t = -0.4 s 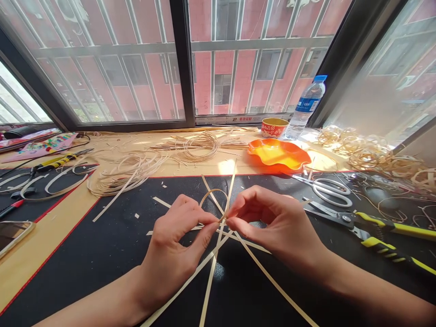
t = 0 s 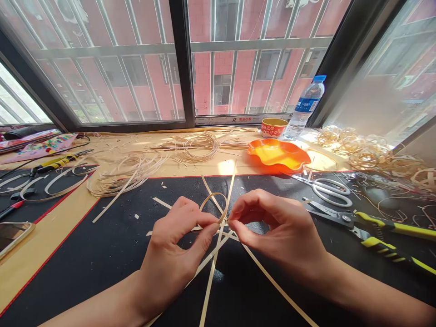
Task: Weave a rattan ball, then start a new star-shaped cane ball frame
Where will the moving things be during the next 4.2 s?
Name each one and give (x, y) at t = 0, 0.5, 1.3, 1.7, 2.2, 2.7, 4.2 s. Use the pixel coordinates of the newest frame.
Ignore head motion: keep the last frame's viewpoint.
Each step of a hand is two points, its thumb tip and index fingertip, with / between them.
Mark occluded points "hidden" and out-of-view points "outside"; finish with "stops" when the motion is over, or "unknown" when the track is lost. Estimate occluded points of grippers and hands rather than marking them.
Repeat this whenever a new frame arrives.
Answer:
small thin rattan ring: (213, 208) (211, 207) (222, 215) (222, 214) (225, 222) (223, 221) (221, 221)
left hand: (216, 226)/(222, 232) (214, 225)/(219, 233) (220, 229)/(227, 239) (222, 231)/(229, 239) (225, 234)/(236, 242) (221, 239)/(236, 251) (222, 235)/(228, 243)
right hand: (233, 223)/(232, 218) (236, 224)/(234, 222) (240, 232)/(226, 220) (241, 233)/(227, 225) (236, 235)/(228, 231) (231, 241)/(234, 242) (236, 238)/(222, 233)

